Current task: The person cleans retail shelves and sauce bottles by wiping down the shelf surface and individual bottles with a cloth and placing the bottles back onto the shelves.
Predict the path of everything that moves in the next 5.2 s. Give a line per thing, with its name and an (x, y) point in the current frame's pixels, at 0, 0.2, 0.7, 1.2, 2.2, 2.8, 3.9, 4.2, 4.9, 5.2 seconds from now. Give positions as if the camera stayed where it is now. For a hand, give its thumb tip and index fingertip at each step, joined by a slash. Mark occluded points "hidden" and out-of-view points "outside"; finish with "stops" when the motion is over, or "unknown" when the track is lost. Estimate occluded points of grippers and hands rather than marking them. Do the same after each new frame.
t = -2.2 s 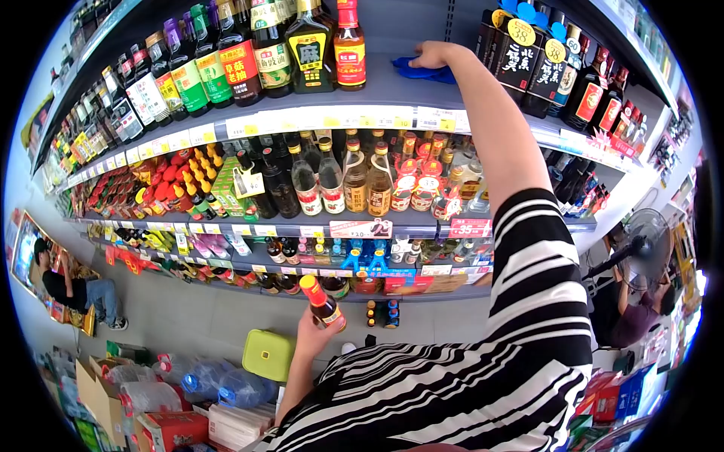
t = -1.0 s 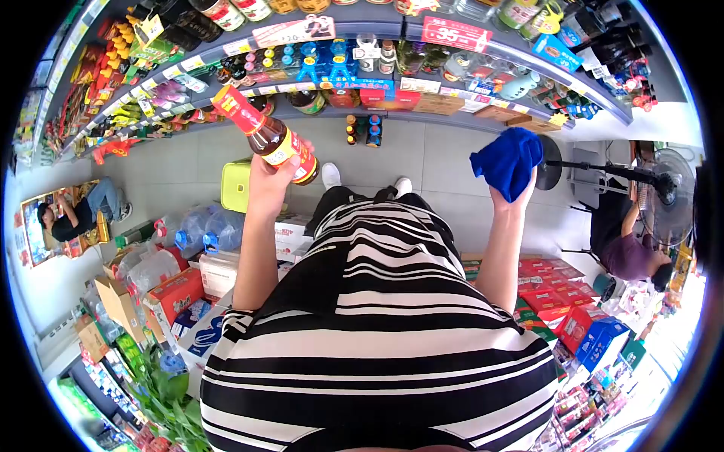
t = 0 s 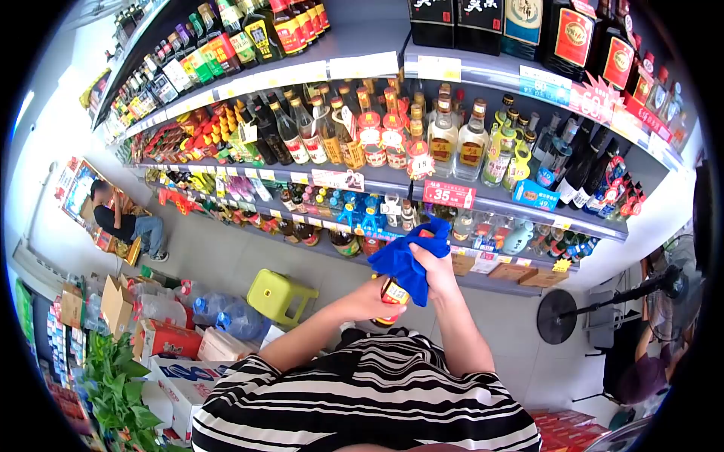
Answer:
small sauce bottle with red cap and red-yellow label: (402, 282) (401, 296) (388, 258) (398, 287) (385, 252) (399, 288) (382, 269) (360, 255) (312, 201) (300, 195)
blue cleaning cloth: (409, 259) (414, 260) (384, 266) (420, 237) (385, 259) (406, 256) (382, 241) (356, 228) (302, 204) (290, 191)
left hand: (406, 311)/(407, 291) (379, 315)/(409, 325) (384, 291)/(373, 263) (401, 320)/(408, 305) (388, 289)/(380, 268) (403, 324)/(399, 299) (392, 291)/(391, 286) (367, 274)/(361, 259) (309, 235)/(295, 218) (295, 227)/(287, 213)
right hand: (413, 245)/(412, 234) (426, 255)/(405, 234) (367, 263)/(380, 245) (429, 228)/(428, 201) (369, 265)/(374, 247) (420, 242)/(413, 225) (377, 229)/(376, 222) (349, 219)/(350, 215) (294, 207)/(302, 194) (287, 187)/(293, 181)

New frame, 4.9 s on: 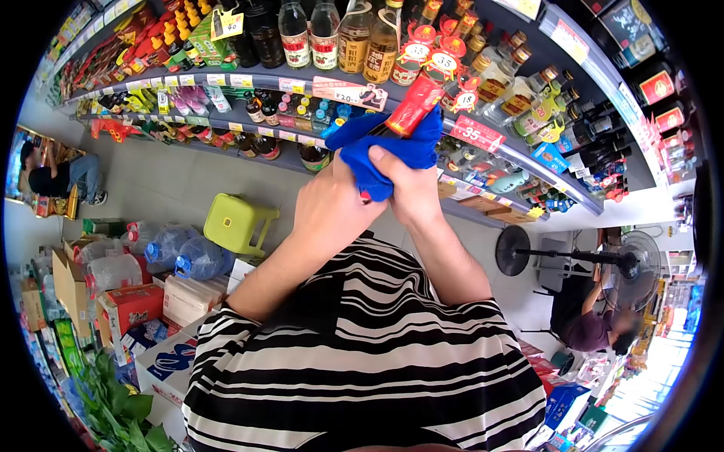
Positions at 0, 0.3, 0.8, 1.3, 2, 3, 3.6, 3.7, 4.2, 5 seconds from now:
small sauce bottle with red cap and red-yellow label: (387, 140) (366, 128) (304, 128) (307, 127) (315, 121) (325, 115) (323, 100) (325, 100) (329, 97) (309, 142)
blue cleaning cloth: (382, 147) (358, 123) (318, 120) (291, 136) (325, 154) (325, 150) (318, 130) (314, 125) (311, 94) (335, 69)
left hand: (381, 193)/(351, 162) (360, 181)/(335, 152) (258, 154)/(319, 175) (278, 164)/(302, 148) (276, 126)/(345, 141) (269, 124)/(339, 146) (262, 122)/(331, 138) (270, 123)/(328, 138) (313, 145)/(320, 133) (271, 137)/(306, 196)
right hand: (372, 151)/(378, 130) (360, 117)/(358, 105) (351, 102)/(318, 104) (265, 148)/(291, 90) (310, 156)/(326, 99) (316, 154)/(333, 96) (306, 140)/(322, 85) (300, 135)/(316, 81) (312, 78)/(315, 65) (386, 33)/(355, 36)

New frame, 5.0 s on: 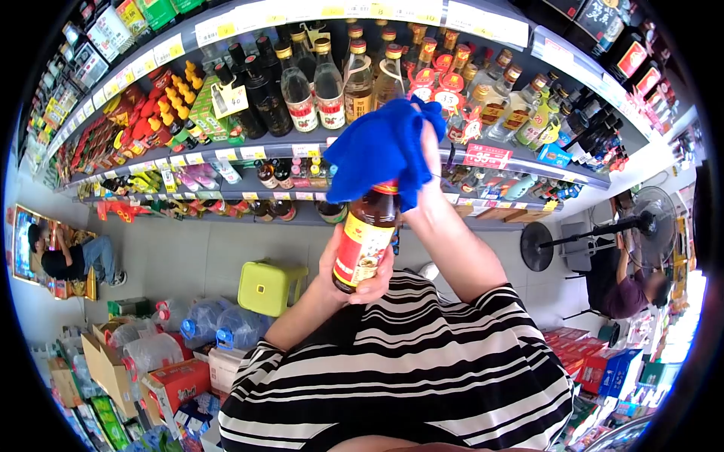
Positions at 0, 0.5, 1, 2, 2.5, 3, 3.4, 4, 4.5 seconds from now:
small sauce bottle with red cap and red-yellow label: (370, 220) (364, 206) (353, 203) (347, 180) (376, 200) (375, 197) (382, 193) (385, 183) (385, 224)
blue cleaning cloth: (382, 149) (365, 180) (362, 201) (396, 172) (415, 148) (389, 170) (411, 158) (377, 190) (397, 186)
left hand: (331, 221)/(381, 270) (338, 219)/(369, 225) (299, 158)/(305, 145) (296, 175)/(303, 171) (374, 231)/(370, 229) (375, 233)/(370, 233) (378, 230)/(375, 237) (374, 223)/(363, 212) (373, 262)/(373, 241)
right hand: (422, 107)/(392, 112) (351, 183)/(348, 167) (341, 222)/(348, 194) (402, 158)/(394, 140) (410, 139)/(414, 140) (382, 168)/(397, 163) (412, 144)/(405, 149) (373, 182)/(374, 175) (406, 184)/(392, 168)

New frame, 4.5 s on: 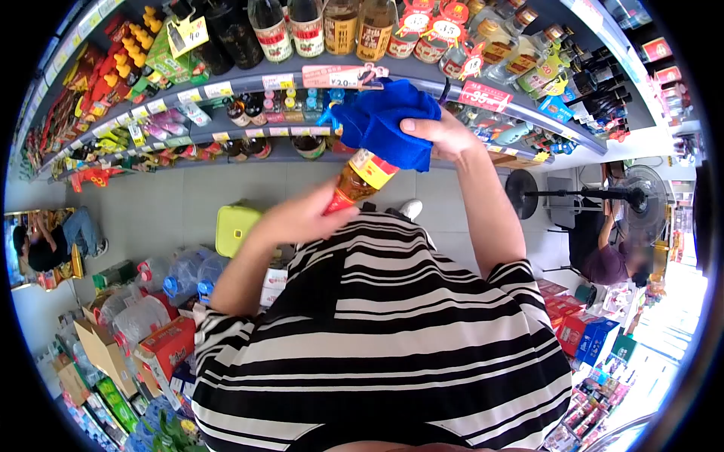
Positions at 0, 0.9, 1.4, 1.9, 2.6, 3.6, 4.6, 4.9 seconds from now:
small sauce bottle with red cap and red-yellow label: (371, 167) (383, 183) (442, 215) (500, 203) (505, 221) (513, 258) (514, 248) (540, 229)
blue cleaning cloth: (388, 122) (384, 131) (464, 172) (500, 231) (543, 204) (521, 254) (560, 235) (565, 199)
left hand: (357, 213)/(356, 187) (341, 202)/(358, 222) (408, 235)/(412, 250) (474, 237)/(477, 259) (499, 254)/(486, 245) (508, 265)/(492, 257) (502, 263)/(495, 269) (527, 244)/(527, 258)
right hand: (401, 120)/(382, 100) (429, 125)/(399, 111) (486, 161)/(468, 147) (527, 218)/(493, 191) (550, 197)/(541, 181) (525, 270)/(497, 249) (561, 254)/(558, 205) (568, 196)/(565, 186)

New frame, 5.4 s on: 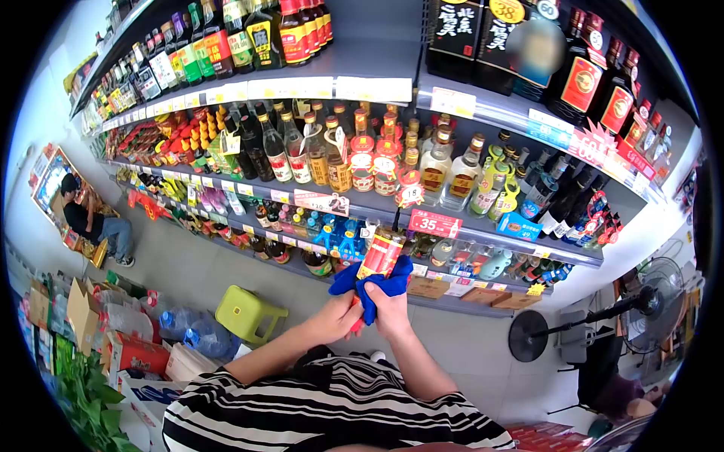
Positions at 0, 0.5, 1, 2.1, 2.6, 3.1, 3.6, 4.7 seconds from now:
small sauce bottle with red cap and red-yellow label: (374, 269) (304, 254) (278, 203) (287, 213) (297, 213) (314, 181) (322, 23) (350, 25)
blue cleaning cloth: (372, 287) (310, 257) (310, 230) (300, 215) (312, 222) (320, 235) (282, 246) (248, 261)
left hand: (364, 303)/(364, 309) (301, 215)/(303, 211) (260, 181)/(268, 178) (284, 211)/(290, 200) (303, 198)/(306, 195) (316, 222)/(324, 194) (292, 214)/(290, 215) (243, 230)/(243, 231)
right hand: (367, 283)/(373, 265) (293, 268)/(303, 248) (305, 225)/(314, 211) (275, 231)/(290, 212) (330, 209)/(345, 185) (308, 150)/(311, 145) outside (335, 6)/(343, 4)

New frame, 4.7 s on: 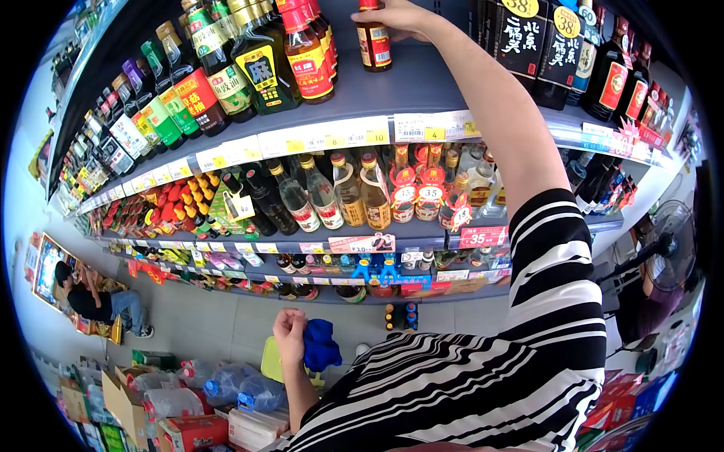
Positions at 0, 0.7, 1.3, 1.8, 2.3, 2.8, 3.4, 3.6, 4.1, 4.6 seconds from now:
small sauce bottle with red cap and red-yellow label: (374, 37) (365, 32) (351, 26) (348, 26) (346, 24) (347, 23) (345, 23) (345, 22) (344, 24) hidden
blue cleaning cloth: (320, 345) (320, 348) (319, 346) (320, 347) (315, 348) (313, 351) (313, 350) (313, 350) (310, 349) (322, 326)
left hand: (301, 312)/(301, 314) (299, 316)/(301, 319) (298, 314)/(299, 318) (299, 315)/(301, 319) (294, 318)/(296, 323) (292, 319)/(294, 324) (292, 318)/(294, 323) (292, 319)/(294, 323) (291, 319)/(293, 322) (313, 293)/(314, 296)
right hand: (352, 15)/(358, 11) (346, 20)/(358, 17) (339, 36)/(361, 31) (347, 50)/(362, 39) (349, 49)/(362, 36) (348, 47)/(365, 36) (346, 47)/(364, 37) (348, 48)/(364, 37) (344, 42)/(369, 44) (337, 272)/(346, 231)

